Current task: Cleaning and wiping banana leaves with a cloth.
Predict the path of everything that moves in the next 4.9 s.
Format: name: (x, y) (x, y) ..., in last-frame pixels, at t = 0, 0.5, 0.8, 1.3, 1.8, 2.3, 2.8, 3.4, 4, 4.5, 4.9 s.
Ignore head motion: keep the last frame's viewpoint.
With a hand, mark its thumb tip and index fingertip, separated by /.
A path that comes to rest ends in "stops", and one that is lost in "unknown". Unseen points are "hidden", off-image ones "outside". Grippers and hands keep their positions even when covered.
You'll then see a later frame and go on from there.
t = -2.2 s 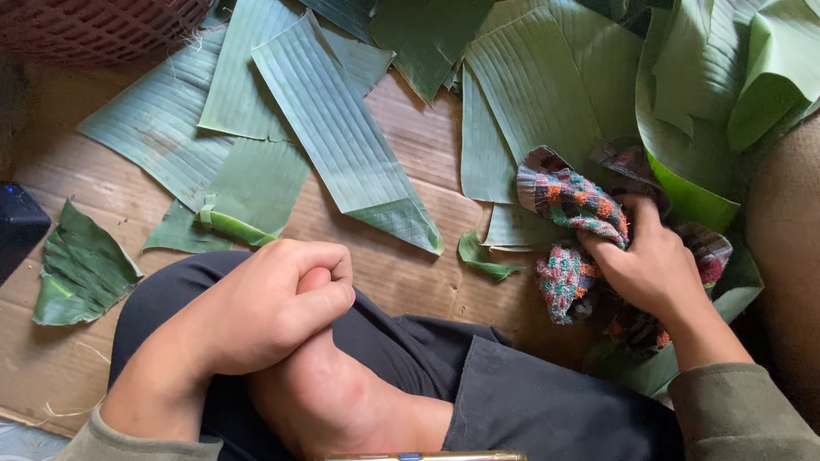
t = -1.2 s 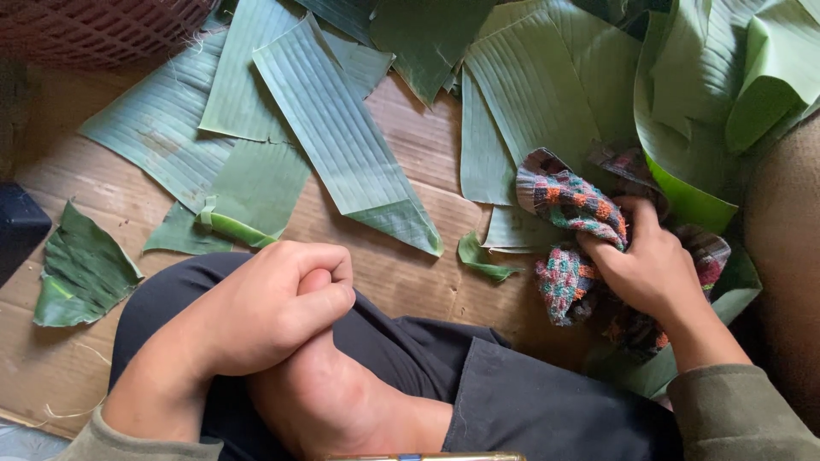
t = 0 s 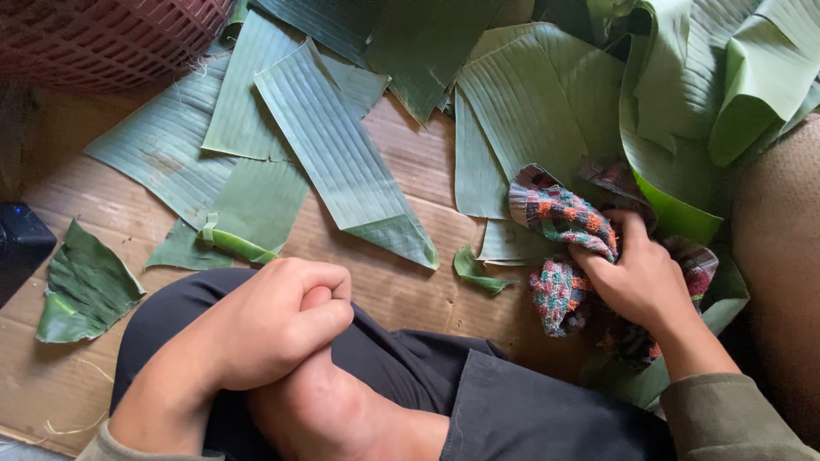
folded square banana leaf piece: (534, 104) (534, 104) (534, 104) (534, 104) (534, 104) (534, 104) (534, 104) (552, 95) outside (439, 161) (456, 186)
left hand: (342, 313)/(323, 321) (339, 319)/(309, 326) (339, 317)/(327, 321) (341, 316)/(327, 320) (343, 313)/(323, 323) (345, 311)/(328, 320) (351, 268)/(347, 266) (498, 128)/(477, 128) outside (340, 206)/(321, 224) (365, 192)/(348, 178)
right hand: (577, 247)/(612, 213) (578, 248)/(611, 215) (577, 248)/(611, 214) (576, 249)/(611, 215) (577, 250)/(611, 216) (573, 250)/(606, 216) (565, 258)/(595, 228) (543, 270)/(570, 223) (534, 276)/(562, 236) (530, 264)/(540, 242) (533, 260)/(540, 242)

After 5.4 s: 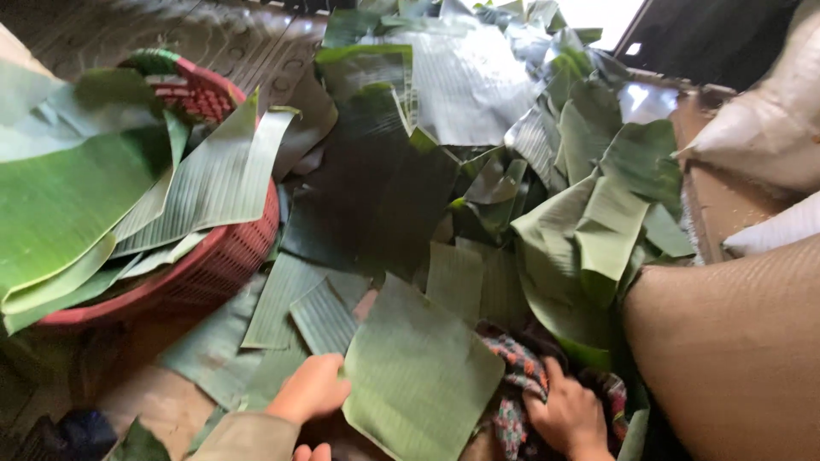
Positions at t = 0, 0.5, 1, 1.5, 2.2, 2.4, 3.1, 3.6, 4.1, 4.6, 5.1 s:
folded square banana leaf piece: (418, 371) (443, 369) (433, 371) (437, 383) (446, 361) (436, 363) (426, 368) (433, 370) (437, 366) (441, 357) (445, 360)
left hand: (348, 381)/(342, 372) (386, 377)/(380, 354) (363, 352)/(363, 331) (367, 397)/(349, 399) (357, 371)/(357, 368) (365, 374)/(352, 370) (352, 383)/(341, 390) (365, 396)/(346, 410) (363, 383)/(347, 398) (365, 368)/(359, 389) (368, 376)/(356, 390)

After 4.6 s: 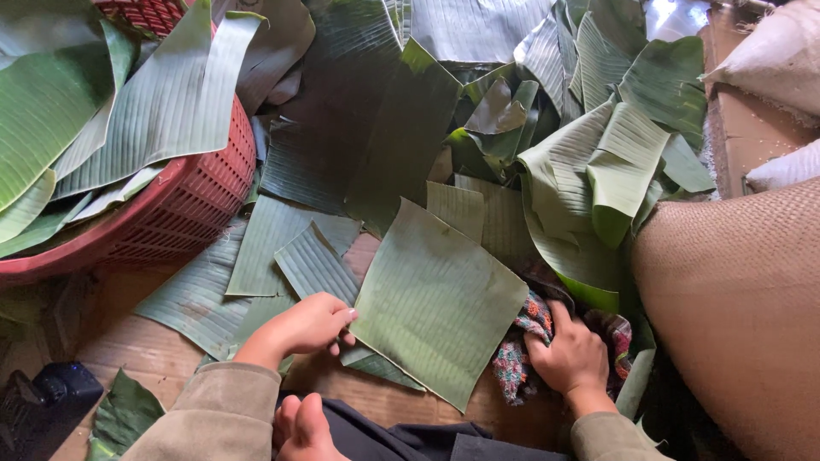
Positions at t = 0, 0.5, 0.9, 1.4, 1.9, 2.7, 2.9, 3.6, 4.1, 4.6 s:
left hand: (356, 313)/(350, 334) (360, 321)/(347, 334) (365, 329)/(340, 333) (354, 328)/(340, 327) (353, 327)/(338, 324) (358, 329)/(343, 327) (358, 316)/(344, 319) (362, 326)/(338, 328) (357, 304)/(342, 321) (356, 319)/(345, 323)

